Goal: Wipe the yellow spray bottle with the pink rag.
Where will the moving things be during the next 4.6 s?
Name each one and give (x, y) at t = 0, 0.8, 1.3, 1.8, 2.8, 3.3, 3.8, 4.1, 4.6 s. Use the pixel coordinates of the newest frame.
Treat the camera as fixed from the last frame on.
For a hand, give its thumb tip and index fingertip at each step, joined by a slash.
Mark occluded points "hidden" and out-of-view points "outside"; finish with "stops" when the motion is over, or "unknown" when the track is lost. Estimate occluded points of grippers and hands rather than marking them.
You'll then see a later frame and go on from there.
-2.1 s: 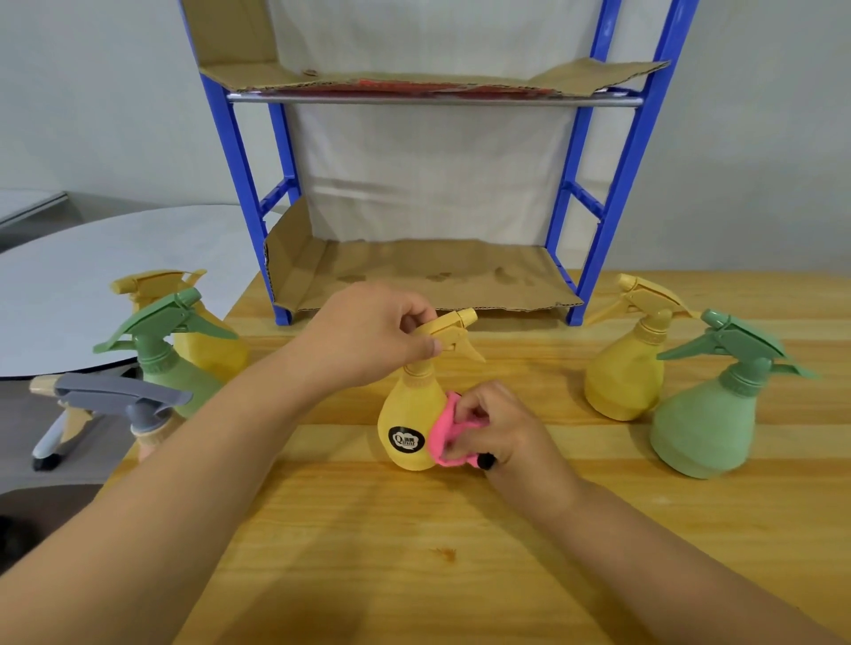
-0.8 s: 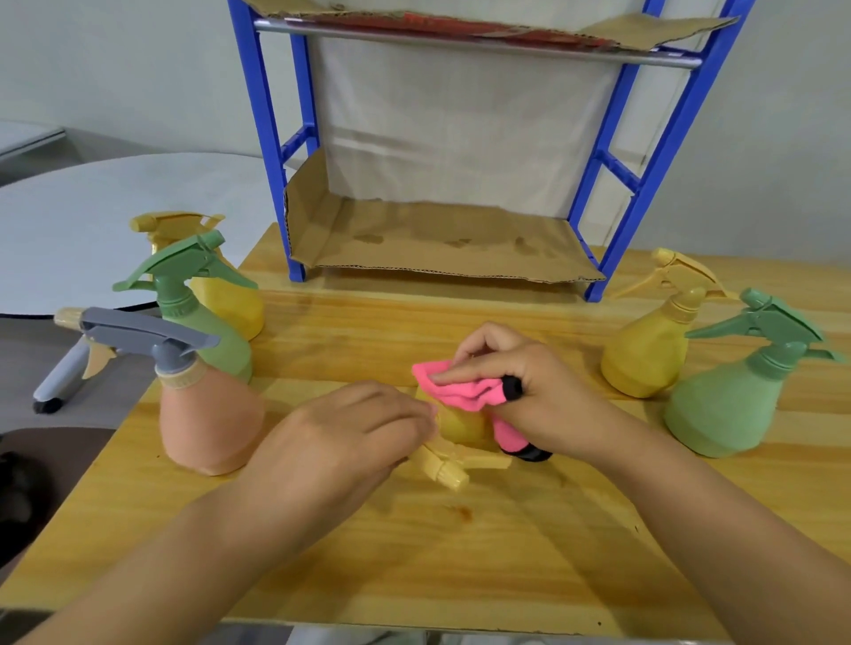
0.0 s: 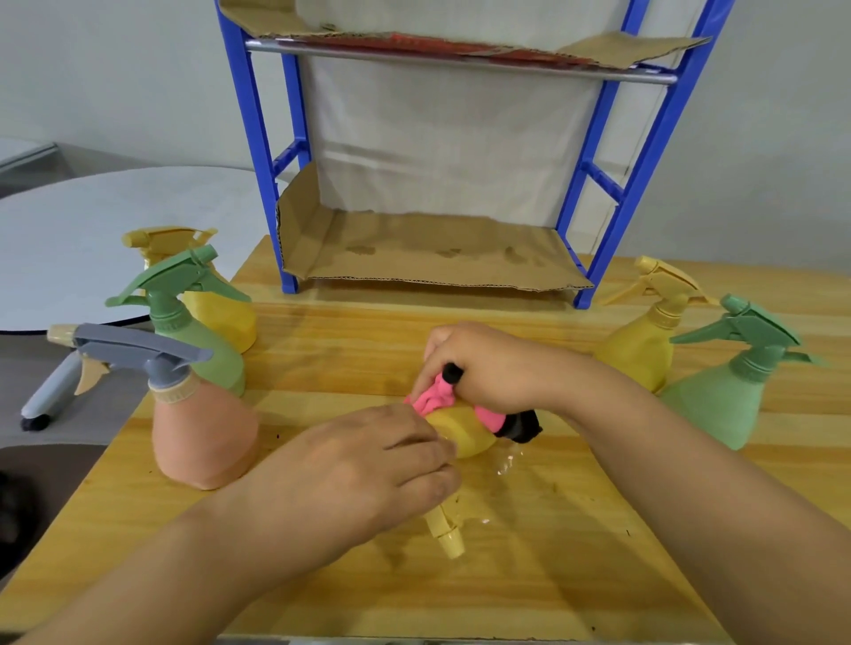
yellow spray bottle: (459, 436) (445, 385) (439, 379) (429, 375) (412, 349) (412, 378) (434, 412) (437, 431) (437, 368)
pink rag with black trim: (459, 402) (515, 439) (525, 433) (529, 410) (443, 382) (497, 397) (510, 400) (516, 415) (530, 374)
left hand: (431, 473)/(453, 476) (439, 369)/(430, 360) (437, 266)/(444, 223) (464, 341)/(441, 311) (408, 288)/(391, 313) (363, 339)/(365, 357) (402, 416)/(391, 390) (403, 436)/(401, 395) (387, 364)/(384, 360)
right hand: (456, 378)/(403, 399) (496, 414)/(479, 379) (509, 419)/(499, 368) (522, 408)/(513, 353) (455, 412)/(421, 388) (499, 409)/(477, 376) (495, 392)/(452, 368) (493, 416)/(451, 396) (516, 360)/(499, 306)

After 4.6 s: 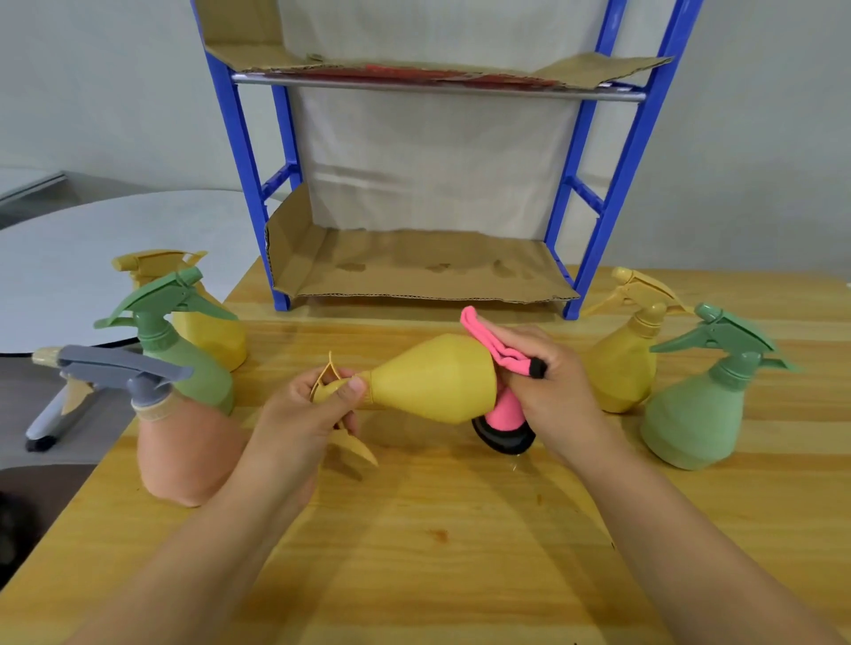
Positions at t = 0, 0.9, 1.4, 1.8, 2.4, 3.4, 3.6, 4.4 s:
yellow spray bottle: (415, 382) (412, 347) (416, 354) (425, 396) (384, 417) (269, 321) (280, 323) (276, 299)
yellow spray bottle: (624, 355) (624, 355) (624, 355) (624, 355) (624, 355) (624, 355) (624, 355) (588, 356)
pink rag with black trim: (507, 386) (505, 377) (513, 377) (493, 387) (457, 393) (493, 384) (516, 391) (651, 435)
left hand: (365, 378)/(362, 375) (351, 351)/(350, 347) (363, 354)/(356, 345) (404, 412)/(395, 383) (368, 421)/(381, 421) (275, 267)/(283, 260) (323, 290)/(328, 268) (601, 273)/(608, 273)
right hand: (494, 372)/(474, 320) (490, 358)/(486, 315) (502, 356)/(496, 312) (487, 365)/(441, 334) (452, 374)/(387, 366) (490, 377)/(450, 342) (509, 381)/(473, 341) (635, 418)/(628, 372)

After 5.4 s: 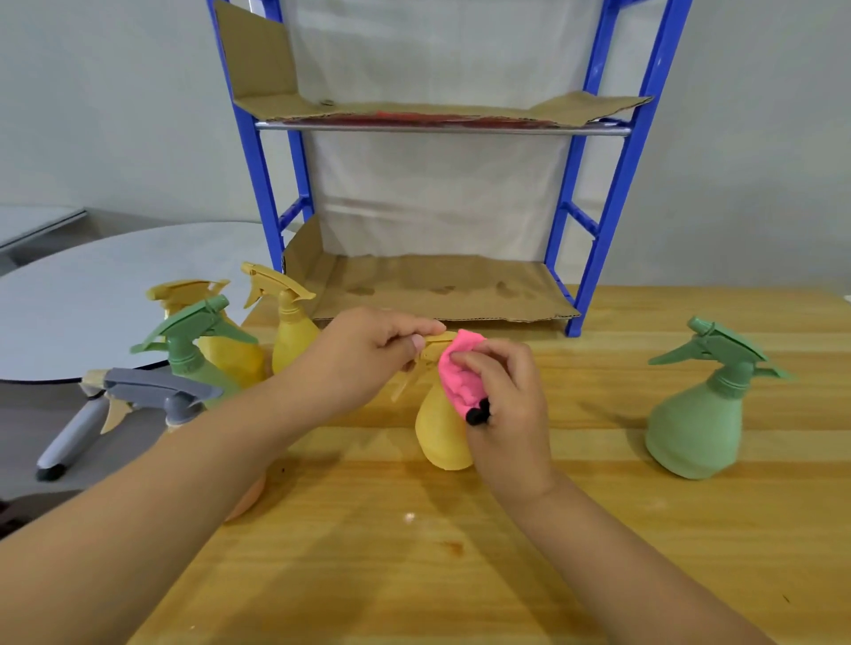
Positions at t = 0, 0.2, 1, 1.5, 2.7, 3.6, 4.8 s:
yellow spray bottle: (441, 412) (435, 416) (450, 410) (450, 399) (448, 396) (442, 401) (442, 390)
pink rag with black trim: (463, 376) (439, 372) (469, 385) (448, 455) (484, 434) (491, 398) (478, 443)
left hand: (421, 337)/(451, 323) (427, 339)/(457, 330) (454, 337)/(476, 323) (452, 329)/(471, 322) (439, 321)/(468, 315) (454, 318)/(431, 313) (453, 332)/(445, 356)
right hand: (465, 386)/(459, 349) (438, 367)/(434, 346) (471, 387)/(454, 358) (462, 462)/(429, 447) (474, 455)/(473, 451) (487, 406)/(472, 392) (477, 462)/(466, 462)

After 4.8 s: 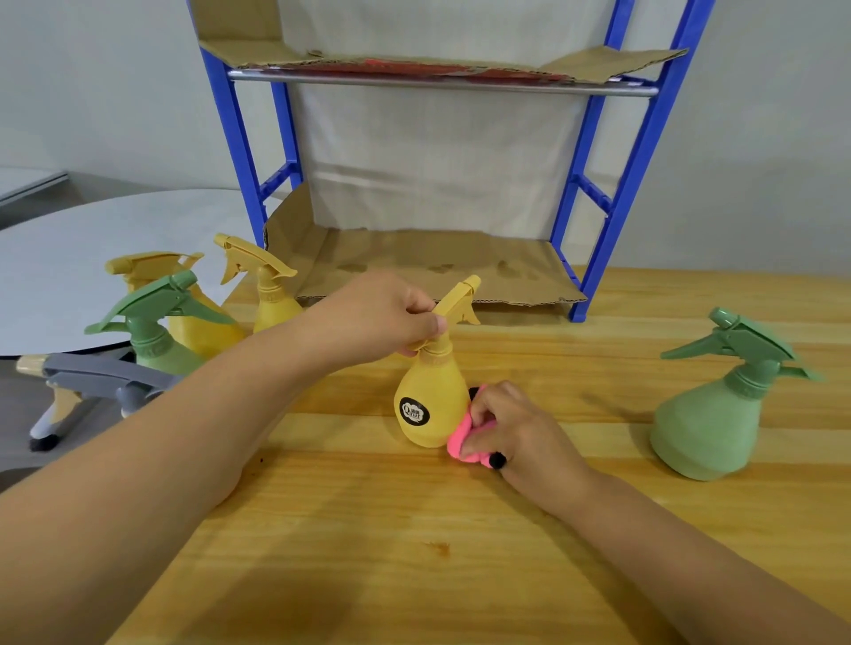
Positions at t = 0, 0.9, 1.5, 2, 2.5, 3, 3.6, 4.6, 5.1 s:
yellow spray bottle: (432, 382) (434, 383) (433, 386) (434, 383) (439, 381) (409, 403) (417, 421) (446, 456) (442, 442)
pink rag with black trim: (471, 438) (497, 343) (460, 352) (472, 370) (471, 384) (483, 410) (489, 402) (460, 416) (509, 411)
left hand: (446, 319)/(436, 345) (439, 324)/(454, 324) (447, 319)/(456, 337) (444, 319)/(448, 333) (429, 341)/(416, 335) (368, 417)/(366, 400) (357, 468)/(386, 444) (396, 501)/(411, 509) (368, 480)/(403, 469)
right hand: (469, 457)/(457, 458) (492, 340)/(478, 322) (455, 356)/(442, 347) (480, 387)/(456, 343) (488, 407)/(455, 350) (485, 404)/(449, 357) (499, 395)/(435, 359) (472, 401)/(409, 422) (500, 397)/(452, 384)

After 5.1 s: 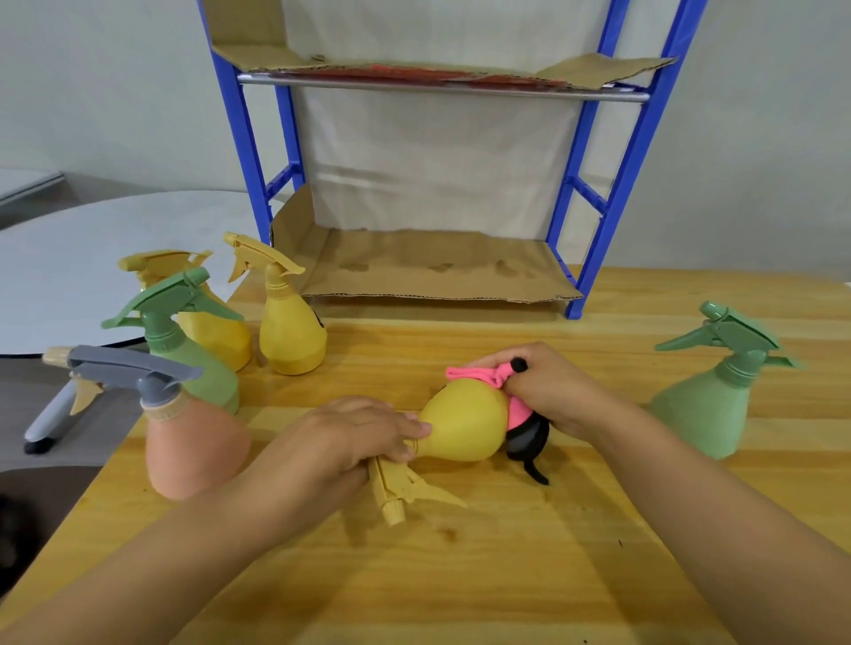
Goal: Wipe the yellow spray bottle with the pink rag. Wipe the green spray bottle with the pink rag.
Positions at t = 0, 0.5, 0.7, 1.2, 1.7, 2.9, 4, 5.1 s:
yellow spray bottle: (449, 430) (446, 377) (449, 362) (456, 335) (443, 326) (272, 367) (283, 336) (283, 336)
green spray bottle: (707, 395) (707, 395) (707, 395) (707, 395) (707, 395) (707, 395) (750, 377) (477, 414)
pink rag with black trim: (512, 402) (532, 401) (531, 392) (539, 390) (539, 370) (516, 393) (742, 436) (510, 362)
left hand: (378, 467)/(413, 455) (371, 370)/(372, 354) (372, 357)/(373, 345) (375, 346)/(380, 333) (361, 343)/(369, 339) (286, 293)/(282, 290) (731, 312)/(759, 291) (460, 318)/(496, 314)
right hand: (502, 389)/(457, 376) (518, 380)/(505, 335) (514, 371)/(510, 314) (532, 371)/(533, 322) (530, 359)/(528, 306) (514, 376)/(498, 334) (734, 426)/(743, 366) (501, 371)/(506, 333)

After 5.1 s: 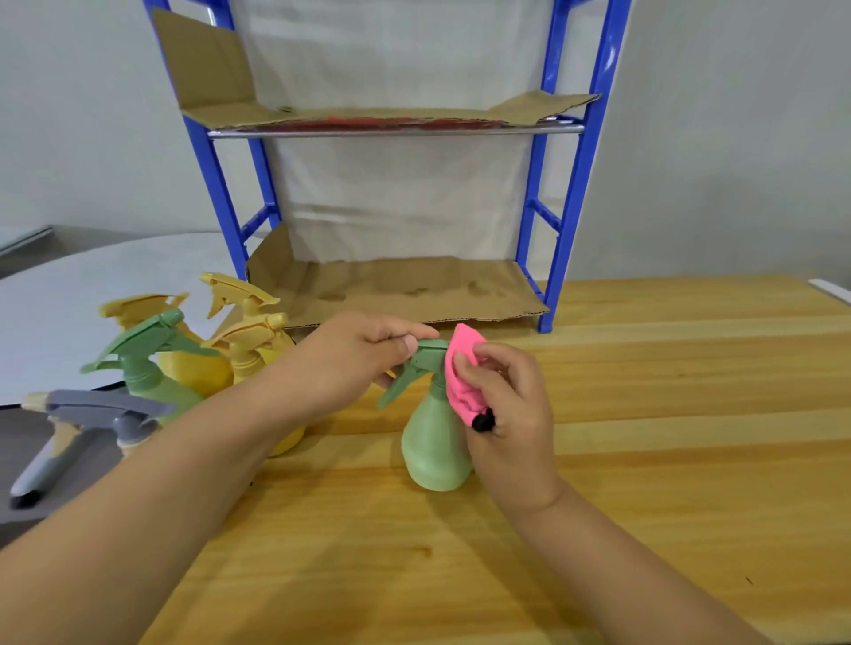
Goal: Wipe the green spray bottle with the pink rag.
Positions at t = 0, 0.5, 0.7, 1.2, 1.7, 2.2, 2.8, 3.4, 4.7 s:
green spray bottle: (436, 428) (441, 388) (430, 429) (438, 418) (439, 417) (440, 406) (452, 412) (456, 401) (451, 405)
pink rag with black trim: (467, 376) (417, 422) (437, 400) (446, 467) (452, 426) (435, 412) (459, 416) (483, 410) (461, 446)
left hand: (414, 339)/(449, 333) (416, 343)/(449, 341) (418, 345)/(453, 342) (417, 342)/(455, 345) (421, 341)/(455, 345) (424, 340)/(456, 343) (437, 332)/(467, 341) (433, 323)/(465, 335) (465, 352)/(460, 360)
right hand: (461, 386)/(461, 350) (399, 428)/(392, 417) (425, 399)/(418, 391) (443, 497)/(418, 490) (461, 433)/(433, 424) (430, 435)/(414, 422) (478, 424)/(444, 413) (481, 419)/(463, 420) (461, 454)/(440, 447)

